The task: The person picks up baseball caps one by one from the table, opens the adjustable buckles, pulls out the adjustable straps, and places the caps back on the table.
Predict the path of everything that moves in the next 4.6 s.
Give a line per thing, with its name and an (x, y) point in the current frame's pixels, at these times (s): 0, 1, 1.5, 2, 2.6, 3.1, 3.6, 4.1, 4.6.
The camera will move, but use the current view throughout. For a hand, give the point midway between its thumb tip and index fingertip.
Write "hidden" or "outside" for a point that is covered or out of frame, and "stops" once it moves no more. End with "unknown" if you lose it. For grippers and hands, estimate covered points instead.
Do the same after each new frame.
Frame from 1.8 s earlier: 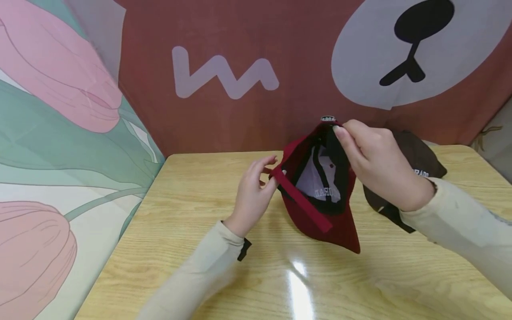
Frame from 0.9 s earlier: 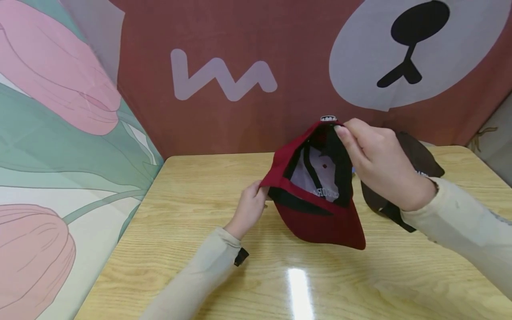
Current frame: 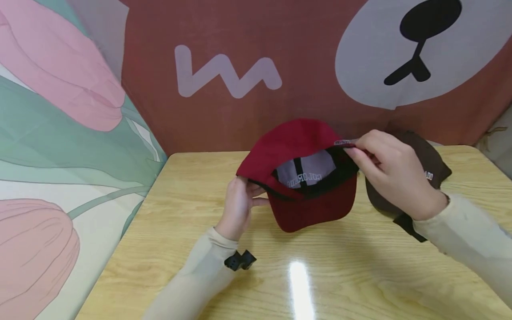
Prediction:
dark red baseball cap: (302, 173) (296, 165) (293, 163) (291, 168) (285, 177) (274, 190) (263, 199) (260, 201) (256, 195)
left hand: (259, 172) (250, 169) (244, 169) (242, 168) (232, 162) (228, 164) (232, 165) (233, 168) (236, 170)
right hand: (353, 154) (355, 178) (342, 193) (335, 206) (326, 212) (310, 219) (299, 227) (290, 226) (287, 217)

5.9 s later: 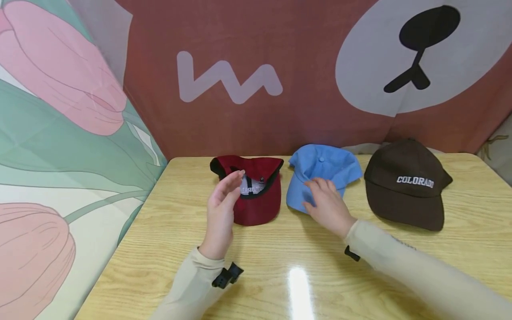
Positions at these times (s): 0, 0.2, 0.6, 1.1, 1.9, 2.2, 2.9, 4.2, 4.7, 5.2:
light blue baseball cap: (322, 176) (321, 176) (321, 176) (325, 171) (339, 165) (344, 164) (347, 162) (332, 166) (323, 167) (305, 162)
left hand: (241, 180) (241, 181) (242, 181) (241, 182) (243, 183) (244, 183) (262, 190) (283, 195) (271, 189) (253, 170)
right hand: (306, 194) (309, 198) (310, 199) (321, 187) (370, 163) (382, 159) (397, 158) (389, 161) (382, 167) (358, 179)

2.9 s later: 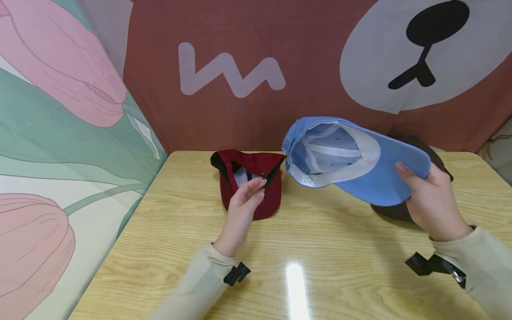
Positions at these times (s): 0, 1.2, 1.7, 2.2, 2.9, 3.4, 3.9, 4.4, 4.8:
light blue baseball cap: (350, 159) (335, 162) (326, 164) (308, 158) (308, 159) (284, 174) (295, 174) (306, 171) (322, 162)
left hand: (263, 186) (284, 191) (272, 185) (255, 166) (258, 163) (265, 156) (272, 158) (278, 166) (285, 170)
right hand: (401, 156) (393, 159) (385, 165) (360, 176) (347, 196) (345, 194) (332, 185) (350, 171) (366, 148)

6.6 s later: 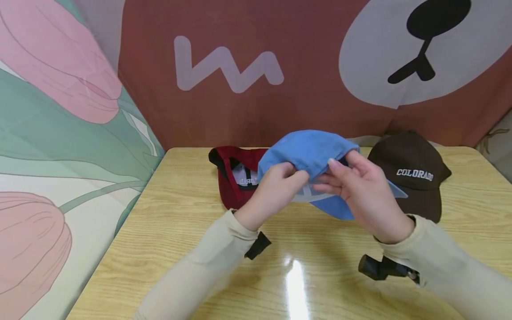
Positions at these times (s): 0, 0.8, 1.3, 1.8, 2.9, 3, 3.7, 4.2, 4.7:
light blue baseball cap: (316, 169) (308, 178) (310, 177) (309, 177) (308, 189) (302, 190) (309, 193) (310, 188) (316, 187)
left hand: (301, 180) (302, 185) (302, 188) (304, 186) (300, 152) (300, 151) (315, 149) (315, 139) (312, 145)
right hand: (330, 161) (337, 172) (340, 169) (335, 166) (328, 159) (327, 156) (319, 137) (320, 135) (318, 139)

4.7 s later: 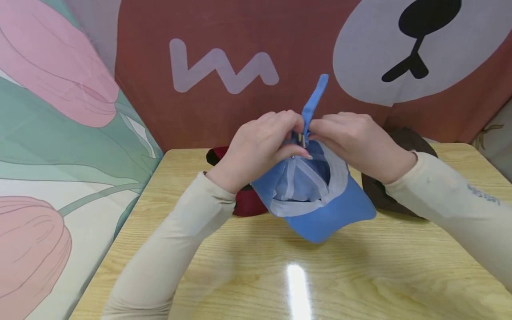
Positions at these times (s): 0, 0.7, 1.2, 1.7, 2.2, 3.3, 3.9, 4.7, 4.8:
light blue baseball cap: (310, 186) (310, 193) (312, 193) (309, 194) (306, 193) (312, 197) (313, 197) (311, 192) (306, 195)
left hand: (306, 144) (309, 148) (305, 147) (297, 140) (298, 140) (300, 151) (300, 154) (300, 145) (301, 144)
right hand: (311, 139) (317, 142) (326, 147) (326, 143) (327, 152) (326, 156) (329, 159) (324, 156) (322, 155)

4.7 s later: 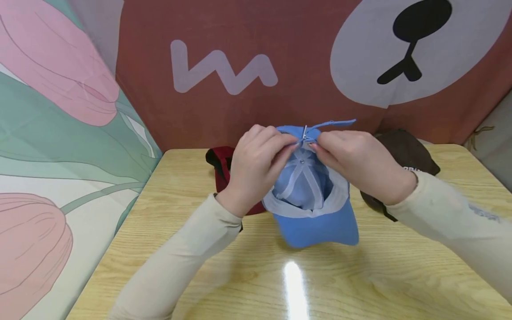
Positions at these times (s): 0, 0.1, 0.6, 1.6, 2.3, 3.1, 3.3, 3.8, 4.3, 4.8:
light blue baseball cap: (309, 188) (304, 191) (308, 187) (309, 187) (311, 193) (315, 193) (313, 198) (317, 199) (313, 193) (313, 190)
left hand: (299, 142) (299, 142) (298, 142) (300, 142) (303, 147) (302, 153) stops

